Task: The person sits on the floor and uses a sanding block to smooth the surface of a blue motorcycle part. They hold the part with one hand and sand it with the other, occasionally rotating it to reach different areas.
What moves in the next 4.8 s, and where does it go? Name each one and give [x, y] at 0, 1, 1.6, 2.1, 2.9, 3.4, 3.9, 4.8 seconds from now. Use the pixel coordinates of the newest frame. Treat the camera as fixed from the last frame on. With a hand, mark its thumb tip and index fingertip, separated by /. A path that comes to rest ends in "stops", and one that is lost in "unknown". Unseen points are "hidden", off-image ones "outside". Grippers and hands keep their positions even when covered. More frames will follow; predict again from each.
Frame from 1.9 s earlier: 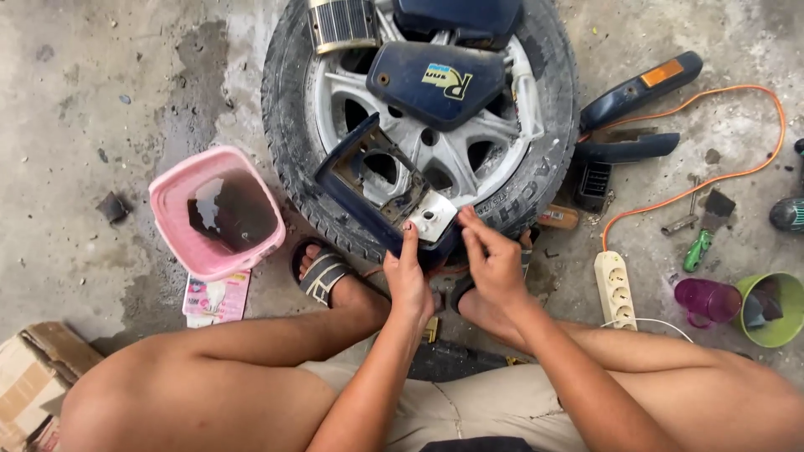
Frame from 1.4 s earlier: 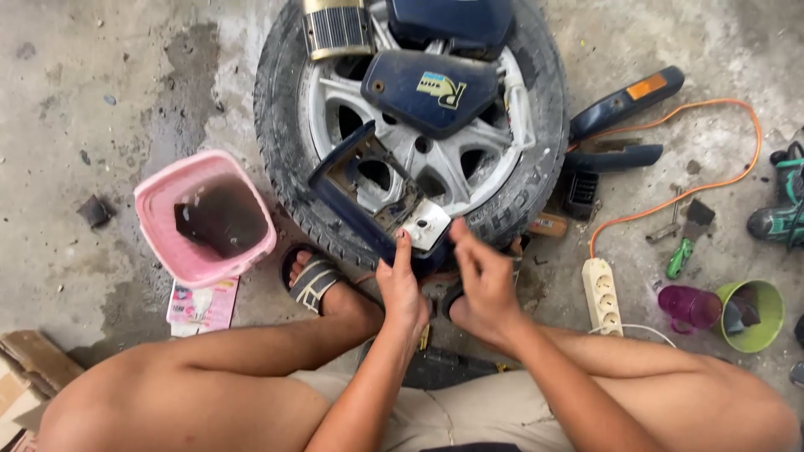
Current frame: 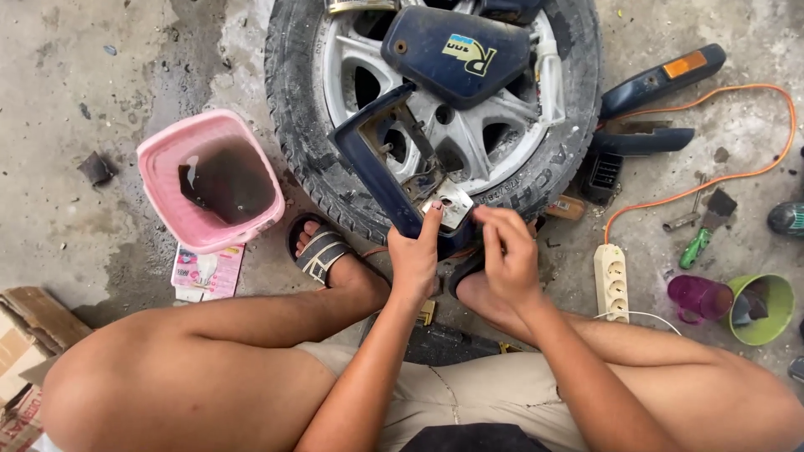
small reddish-brown sanding block: [476, 217] [470, 225] [471, 227] [473, 224] [477, 230] [483, 231] stops
left hand: [436, 209]/[430, 229] [435, 208]/[433, 225] [436, 212]/[431, 231] [437, 216]/[433, 234] [452, 218]/[442, 240] [459, 218]/[449, 234] stops
right hand: [478, 237]/[463, 231] [479, 234]/[465, 224] [474, 245]/[455, 247] [482, 241]/[463, 238] [487, 242]/[471, 239] stops

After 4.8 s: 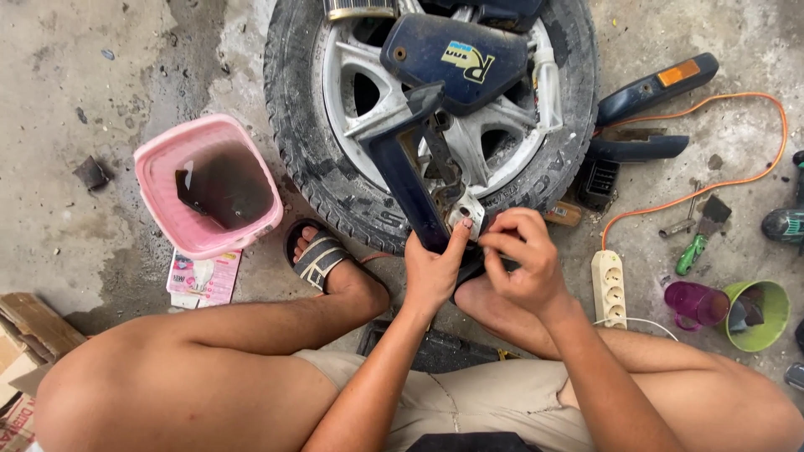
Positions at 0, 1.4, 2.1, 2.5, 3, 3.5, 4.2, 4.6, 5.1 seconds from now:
dark blue motorcycle housing with white plate: [420, 176] [415, 171] [395, 183] [395, 183] [401, 175] [396, 184] [397, 177] [392, 178] [404, 188]
small reddish-brown sanding block: [487, 234] [489, 228] [473, 232] [462, 234] [470, 228] [470, 229] [461, 241] [475, 216] [479, 225]
left hand: [467, 218]/[452, 235] [460, 217]/[449, 239] [433, 217]/[418, 229] [422, 218]/[414, 226] [438, 211]/[430, 220] [433, 210]/[427, 224] [432, 209]/[422, 217] [425, 219]/[430, 221] [431, 223]/[421, 223]
right hand: [485, 241]/[480, 241] [489, 238]/[485, 238] [474, 241]/[467, 232] [463, 253]/[453, 242] [465, 257]/[453, 245] [465, 259]/[450, 244] [459, 254]/[446, 241] [476, 245]/[469, 226] [478, 243]/[469, 230]

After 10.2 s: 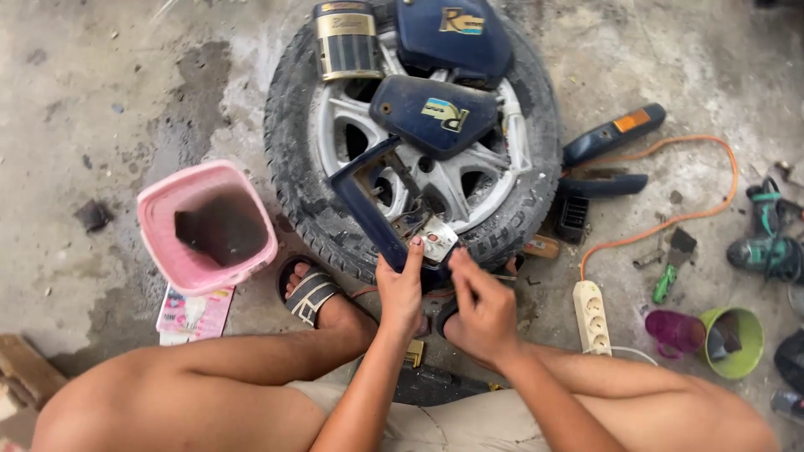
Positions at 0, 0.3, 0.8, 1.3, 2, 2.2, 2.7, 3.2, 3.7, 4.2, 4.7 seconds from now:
dark blue motorcycle housing with white plate: [392, 213] [394, 214] [393, 216] [391, 216] [396, 210] [394, 212] [396, 208] [398, 211] [425, 214] stops
small reddish-brown sanding block: [456, 260] [444, 277] [440, 277] [448, 272] [468, 246] [468, 254] [460, 261] [532, 249] [518, 269] stops
left hand: [416, 241]/[414, 249] [419, 244]/[418, 252] [418, 244]/[414, 252] [417, 244]/[416, 247] [421, 246]/[416, 247] [417, 246]/[412, 249] [417, 244]/[410, 247] [417, 247]/[413, 248] [424, 250]/[419, 254] [425, 247]/[419, 251] [419, 247]/[431, 241]
right hand: [461, 270]/[453, 256] [453, 287]/[443, 277] [448, 283]/[438, 279] [455, 272]/[449, 271] [465, 266]/[457, 259] [464, 271]/[454, 265] [450, 280]/[442, 275] [553, 238]/[543, 231] [533, 248]/[519, 240] [520, 252]/[517, 241] [521, 254]/[519, 241]

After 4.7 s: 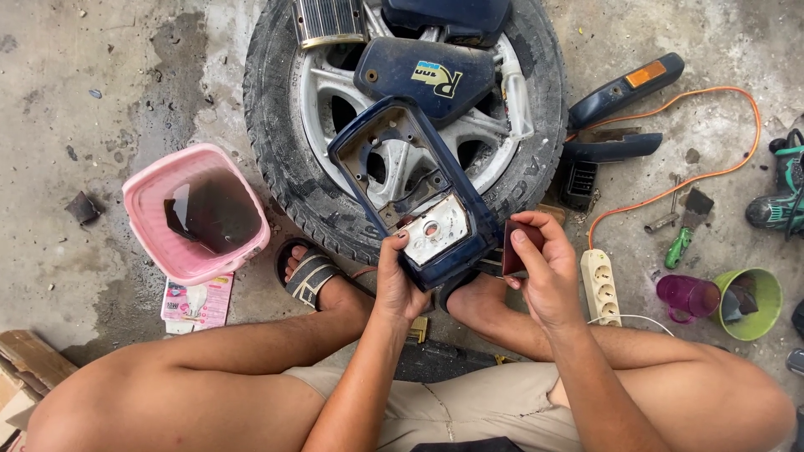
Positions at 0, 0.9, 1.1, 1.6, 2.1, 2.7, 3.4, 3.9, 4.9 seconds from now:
dark blue motorcycle housing with white plate: [412, 191] [399, 188] [391, 191] [381, 199] [389, 200] [392, 203] [390, 199] [386, 194] [394, 200]
small reddish-brown sanding block: [520, 246] [500, 240] [476, 234] [453, 250] [462, 251] [457, 253] [455, 250] [460, 233] [470, 236]
left hand: [408, 230]/[421, 222] [420, 232]/[415, 237] [420, 234]/[412, 243] [409, 228]/[401, 234] [408, 232]/[405, 235] [406, 232]/[404, 236] [409, 235]/[405, 240] stops
right hand: [516, 231]/[514, 217] [505, 219]/[501, 213] [481, 214]/[477, 213] [448, 227]/[453, 233] [459, 229]/[459, 239] [449, 237]/[450, 243] [453, 248]/[457, 229] [454, 245]/[461, 227] [457, 243]/[465, 227]

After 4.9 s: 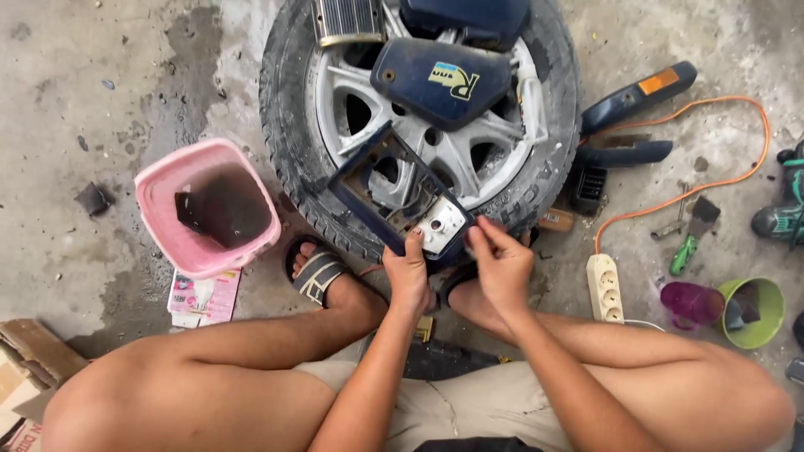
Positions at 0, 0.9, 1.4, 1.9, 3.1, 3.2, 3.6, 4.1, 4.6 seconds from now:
dark blue motorcycle housing with white plate: [401, 197] [399, 191] [400, 190] [424, 189] [380, 192] [384, 186] [385, 183] [392, 185] [392, 180]
small reddish-brown sanding block: [476, 235] [451, 253] [525, 210] [546, 224] [452, 258] [462, 229] [446, 250] [450, 249] [459, 236]
left hand: [414, 236]/[410, 239] [414, 224]/[410, 226] [412, 222]/[409, 224] [418, 220]/[418, 226] [412, 218]/[404, 224] stops
right hand: [463, 241]/[472, 225] [443, 250]/[455, 230] [518, 200]/[536, 181] [547, 223]/[559, 211] [453, 259]/[443, 248] [454, 254]/[446, 244] [451, 258]/[439, 247] [453, 258]/[436, 248] [457, 253]/[440, 247]

